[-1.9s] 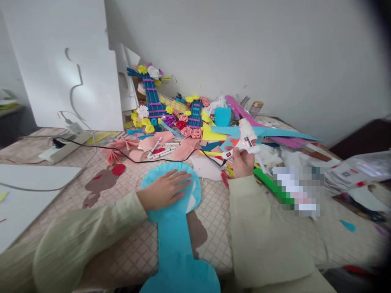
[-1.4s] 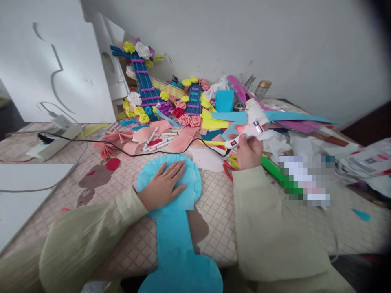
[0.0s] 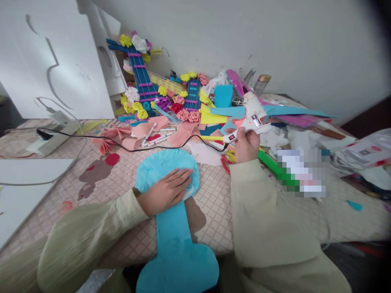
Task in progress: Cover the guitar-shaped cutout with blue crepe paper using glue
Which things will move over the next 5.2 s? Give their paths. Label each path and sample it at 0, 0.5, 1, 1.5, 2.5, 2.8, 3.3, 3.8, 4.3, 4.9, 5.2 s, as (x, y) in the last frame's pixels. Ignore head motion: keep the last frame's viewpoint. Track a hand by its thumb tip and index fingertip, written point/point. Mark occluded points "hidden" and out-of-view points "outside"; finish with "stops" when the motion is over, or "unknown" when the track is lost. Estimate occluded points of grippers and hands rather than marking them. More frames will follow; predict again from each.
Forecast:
white hot glue gun: (252, 120) (253, 119) (252, 120) (252, 119) (255, 119) (255, 119) (254, 119) (253, 120) (253, 120) (249, 121) (229, 127)
small blue crepe paper piece: (183, 189) (184, 180) (186, 195) (184, 190) (180, 182) (182, 180) (185, 178) (186, 180) (187, 184) (189, 187) (189, 189)
left hand: (185, 193)/(193, 181) (193, 203)/(197, 189) (194, 184)/(193, 166) (180, 173)/(180, 156) (182, 166)/(185, 156) (183, 163)/(184, 153) (184, 162)/(181, 153) (180, 161)/(181, 153) (186, 187)/(189, 166) (190, 182)/(194, 166) (191, 184)/(194, 167)
right hand: (240, 126)/(240, 122) (240, 126)/(241, 122) (241, 126)/(239, 124) (240, 126)/(240, 123) (243, 126)/(241, 122) (243, 125)/(242, 122) (241, 126)/(242, 123) (241, 126)/(241, 122) (240, 126)/(238, 123) (236, 128)/(236, 123) (222, 136)/(224, 139)

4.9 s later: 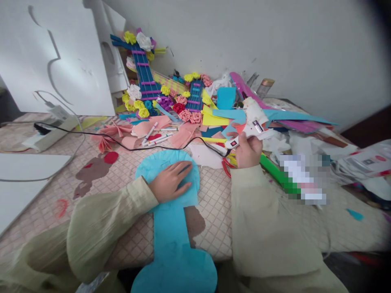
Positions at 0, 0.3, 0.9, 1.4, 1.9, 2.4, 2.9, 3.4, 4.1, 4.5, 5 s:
white hot glue gun: (254, 125) (232, 130) (223, 151) (222, 152) (222, 153) (222, 152) (223, 154) stops
right hand: (239, 132)/(239, 127) (224, 139)/(226, 142) (218, 162)/(224, 166) (217, 162)/(226, 165) (217, 162)/(222, 163) (217, 162)/(224, 165) (217, 163)/(222, 167) stops

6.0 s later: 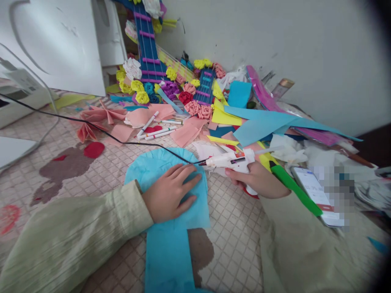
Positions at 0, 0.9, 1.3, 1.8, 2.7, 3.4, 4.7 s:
white hot glue gun: (236, 162) (237, 161) (237, 162) (239, 162) (273, 140) (262, 109) (55, 122)
right hand: (225, 171)/(235, 180) (226, 171)/(239, 183) (227, 172)/(241, 183) (228, 173)/(243, 184) (247, 144)/(243, 149) (252, 106)/(248, 117) (77, 143)/(87, 133)

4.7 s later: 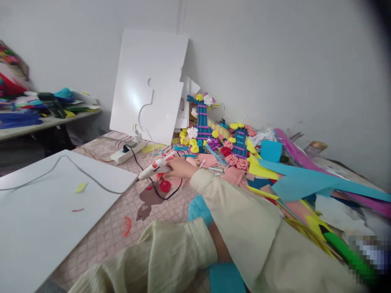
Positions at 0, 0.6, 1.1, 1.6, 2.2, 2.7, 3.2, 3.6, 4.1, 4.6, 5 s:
white hot glue gun: (158, 165) (160, 182) (161, 192) stops
thin wooden stick: hidden hidden hidden outside outside outside (271, 242) (270, 239) (272, 240) stops
right hand: (163, 179)/(166, 172) (169, 185)/(166, 182) (221, 169)/(217, 166) (358, 283)/(355, 283) outside outside (289, 264)/(282, 258) (289, 261)/(280, 256) (292, 263)/(283, 258) stops

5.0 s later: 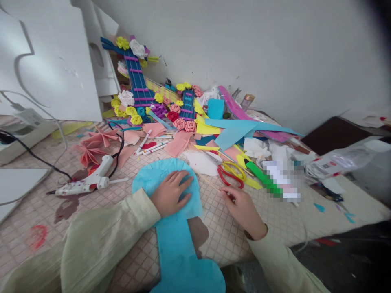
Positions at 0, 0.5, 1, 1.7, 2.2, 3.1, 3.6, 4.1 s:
thin wooden stick: (210, 184) (211, 184) (213, 181) (243, 175) (240, 158) hidden hidden hidden
folded yellow paper piece: (252, 182) (252, 182) (252, 182) (252, 182) (252, 182) (256, 182) (257, 181) (266, 185)
right hand: (223, 192)/(218, 192) (224, 192)/(219, 192) (226, 191)/(221, 190) (255, 188)/(251, 189) (252, 165)/(248, 162) (250, 184)/(251, 182) (258, 183)/(250, 179) (271, 188)/(263, 189)

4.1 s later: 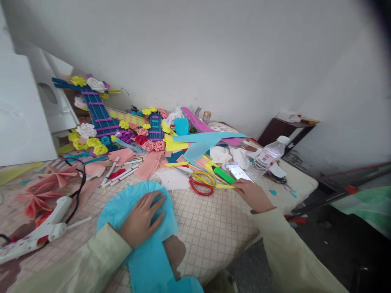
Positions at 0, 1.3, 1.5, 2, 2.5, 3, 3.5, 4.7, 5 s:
small blue crepe paper piece: (166, 221) (151, 239) stops
folded yellow paper piece: (225, 186) (179, 213) (168, 220) (164, 209) (164, 209) (162, 214) (153, 224) stops
left hand: (162, 215)/(166, 199) (165, 212)/(170, 198) (169, 214)/(170, 202) (160, 202)/(159, 193) (163, 205)/(165, 203) (158, 204)/(161, 212) (160, 203)/(161, 200) (160, 206)/(160, 200) (159, 206)/(158, 199)
right hand: (235, 187)/(230, 190) (195, 202)/(196, 212) (187, 205)/(189, 215) (182, 199)/(178, 197) (179, 202)/(179, 195) (180, 206)/(180, 196) (181, 212)/(179, 199) (171, 228)/(166, 232) (176, 224)/(169, 232)

